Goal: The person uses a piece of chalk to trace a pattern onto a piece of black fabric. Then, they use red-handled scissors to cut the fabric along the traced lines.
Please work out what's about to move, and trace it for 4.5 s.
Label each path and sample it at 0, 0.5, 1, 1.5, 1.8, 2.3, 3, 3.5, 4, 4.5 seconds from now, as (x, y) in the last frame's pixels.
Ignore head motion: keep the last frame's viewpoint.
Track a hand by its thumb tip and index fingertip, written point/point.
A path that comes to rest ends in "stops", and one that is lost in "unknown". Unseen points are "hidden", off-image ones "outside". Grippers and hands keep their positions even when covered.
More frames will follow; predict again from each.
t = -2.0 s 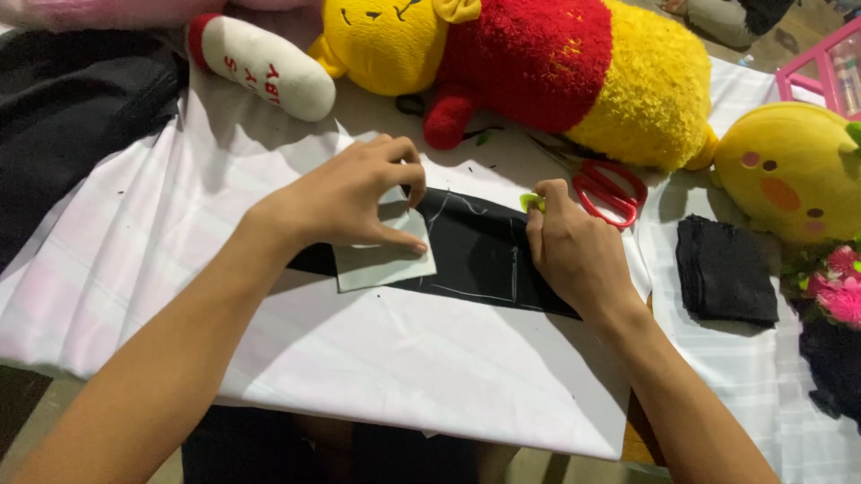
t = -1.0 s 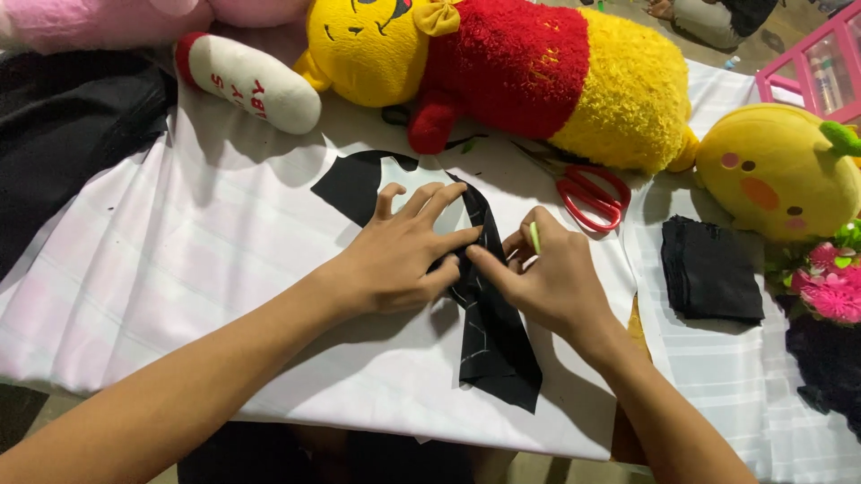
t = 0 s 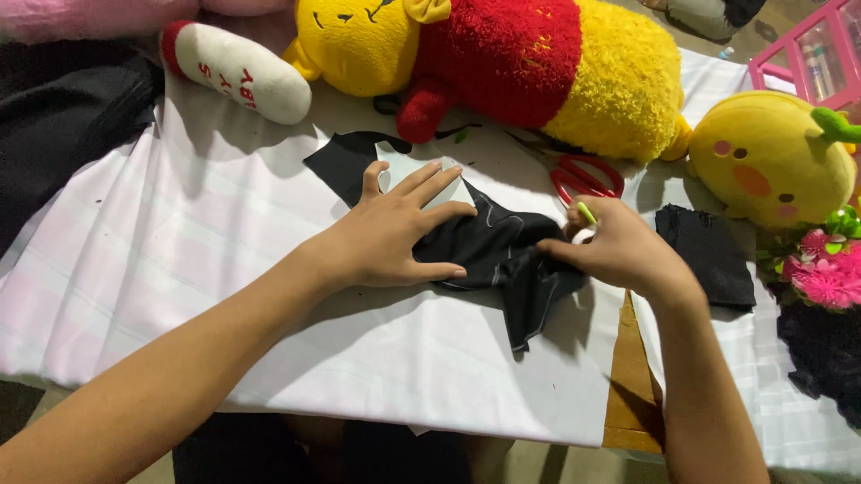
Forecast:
yellow-green tailor's chalk: (587, 214) (539, 280) (483, 337) (479, 316) (492, 312) (504, 282) (516, 257) (510, 253) (507, 248) (519, 244)
white paper pattern template: (420, 181) (426, 187) (455, 205) (453, 221) (472, 240) (476, 229) (440, 239) (450, 255) (444, 239) (443, 234)
chalk-marked black fabric strip: (471, 246) (459, 251) (447, 284) (441, 306) (440, 308) (446, 308) (446, 306) (445, 313) (442, 307) (439, 303)
left hand: (465, 275)/(466, 214) (438, 263)/(469, 215) (446, 300)/(495, 245) (442, 283)/(462, 201) (456, 288)/(484, 206) (448, 303)/(482, 189) (433, 274)/(445, 191) (444, 293)/(452, 191) (443, 266)/(456, 196) (441, 266)/(456, 215)
right hand: (545, 247)/(579, 241) (480, 317)/(517, 280) (443, 371)/(475, 359) (445, 324)/(473, 308) (447, 318)/(487, 321) (479, 252)/(487, 247) (472, 241)/(487, 220) (475, 236)/(491, 218) (476, 231)/(486, 222) (478, 235)/(504, 244)

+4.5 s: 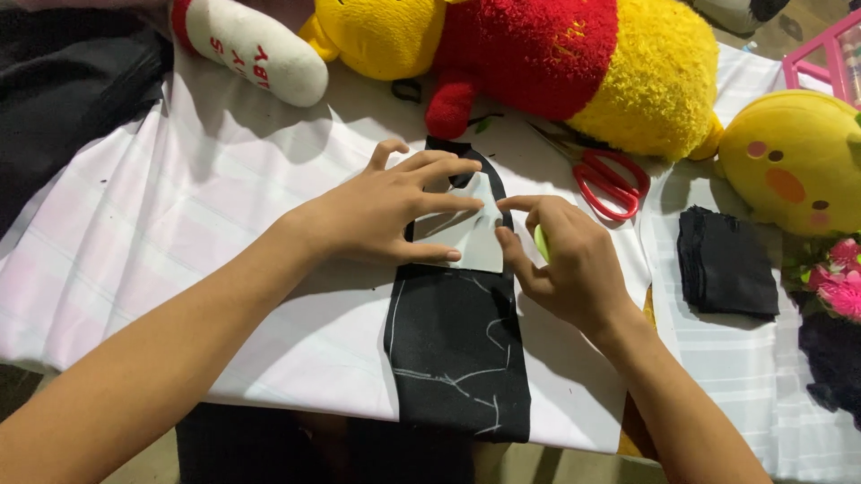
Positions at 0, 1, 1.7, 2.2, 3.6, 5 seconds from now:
yellow-green tailor's chalk: (542, 242) (475, 261) (473, 270) (462, 270) (494, 237) (517, 209)
left hand: (458, 260)/(476, 207) (454, 271)/(477, 220) (419, 314)/(476, 219) (417, 316)/(476, 221) (445, 291)/(480, 205) (456, 262)/(487, 226)
right hand: (500, 230)/(526, 241) (481, 265)/(474, 251) (480, 284)/(470, 271) (470, 285)/(457, 267) (497, 250)/(500, 228) (517, 216)/(523, 206)

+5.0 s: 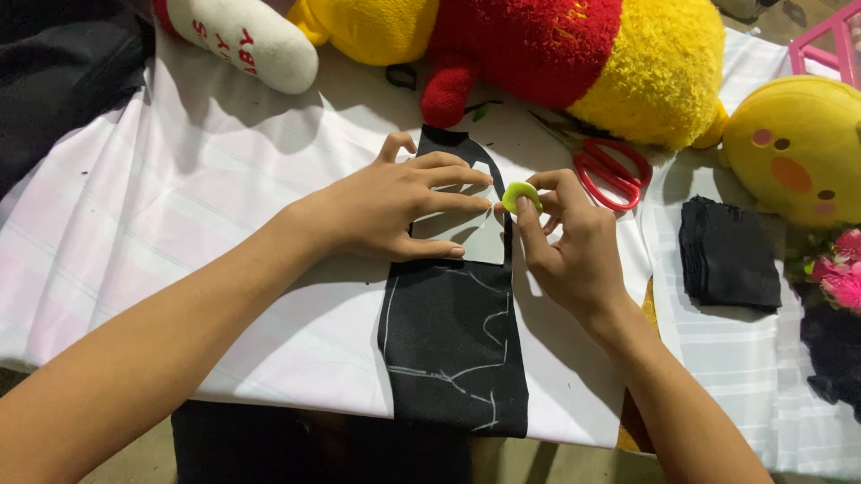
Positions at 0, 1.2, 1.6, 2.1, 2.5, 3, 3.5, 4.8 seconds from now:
yellow-green tailor's chalk: (521, 198) (521, 200) (519, 200) (513, 190) (506, 156) (532, 158) (521, 190) (532, 201)
right hand: (521, 204)/(527, 194) (521, 197)/(524, 200) (515, 195)/(519, 206) (511, 189)/(518, 195) (504, 150)/(508, 160) (532, 156)/(532, 156) (523, 192)/(524, 183) (534, 206)/(535, 199)

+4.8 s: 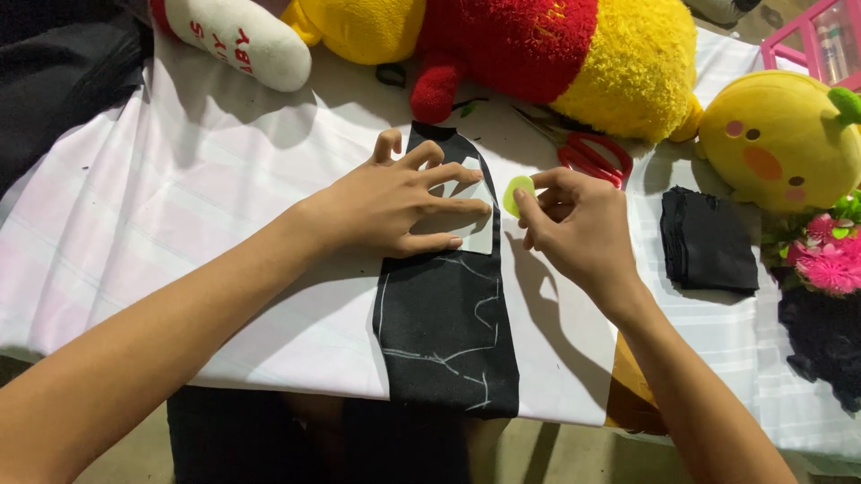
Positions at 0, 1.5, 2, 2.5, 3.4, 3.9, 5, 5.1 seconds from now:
yellow-green tailor's chalk: (518, 195) (504, 246) (508, 231) (490, 245) (489, 249) (420, 252) (478, 256) (491, 257)
white paper pattern template: (456, 218) (456, 219) (458, 219) (460, 216) (461, 216) (458, 200) (459, 217) (460, 219)
right hand: (519, 199)/(520, 193) (499, 253)/(507, 232) (508, 246)/(512, 237) (495, 257)/(499, 240) (498, 265)/(493, 247) (436, 255)/(434, 248) (497, 263)/(487, 255) (510, 263)/(503, 257)

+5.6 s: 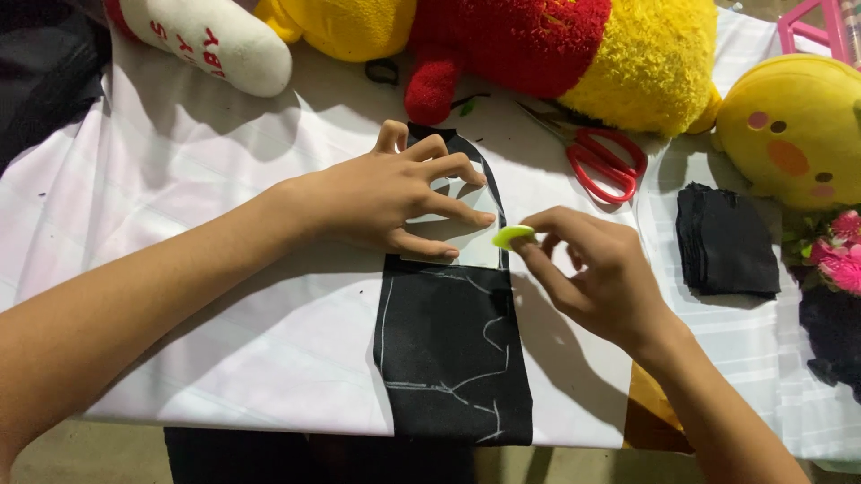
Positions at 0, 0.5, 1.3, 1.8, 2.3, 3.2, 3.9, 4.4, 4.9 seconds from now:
yellow-green tailor's chalk: (513, 237) (490, 231) (510, 219) (506, 217) (527, 200) (530, 198) (522, 202) (519, 194) (417, 235)
white paper pattern template: (459, 229) (456, 222) (451, 187) (444, 183) (447, 181) (453, 182) (450, 184) (450, 183) (454, 190)
left hand: (454, 258)/(481, 225) (455, 254)/(471, 212) (440, 247)/(480, 210) (465, 254)/(478, 207) (482, 241)/(479, 207) (487, 242)/(482, 209) (495, 243)/(482, 207) (497, 253)/(481, 204) (505, 257)/(488, 213)
right hand: (518, 247)/(519, 239) (496, 243)/(496, 229) (514, 226)/(507, 220) (507, 217)/(502, 220) (529, 203)/(519, 200) (528, 199)/(524, 190) (523, 204)/(517, 192) (523, 199)/(516, 188) (438, 233)/(420, 229)

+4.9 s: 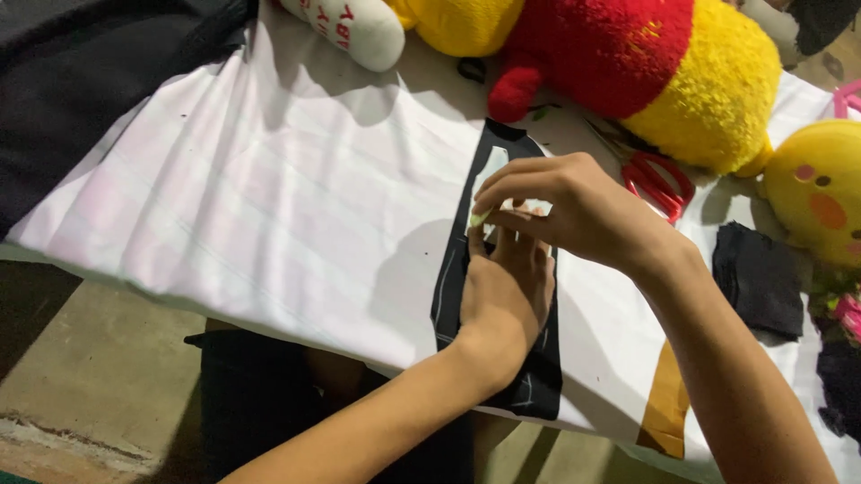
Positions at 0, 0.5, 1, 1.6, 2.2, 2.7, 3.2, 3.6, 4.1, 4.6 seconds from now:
yellow-green tailor's chalk: (478, 219) (468, 228) (489, 183) (512, 131) (496, 148) (509, 150) (522, 151) (533, 168) (531, 163) (526, 147)
white paper pattern template: (504, 198) (499, 168) (507, 194) (511, 191) (509, 195) (503, 196) (510, 188) (493, 189) (488, 175) (487, 175)
left hand: (542, 264)/(531, 225) (521, 266)/(516, 221) (549, 264)/(526, 215) (545, 264)/(523, 222) (553, 259)/(530, 239) (549, 262)/(528, 202) (547, 267)/(527, 238) (554, 242)/(537, 213) (522, 212)/(528, 193) (520, 214)/(529, 186)
right hand: (496, 220)/(481, 214) (480, 242)/(470, 231) (485, 220)/(469, 205) (511, 135)/(511, 121) (505, 160)/(485, 136) (491, 177)/(470, 161) (519, 137)/(518, 131) (530, 145)/(526, 149) (538, 140)/(532, 154) (529, 124)/(527, 129)

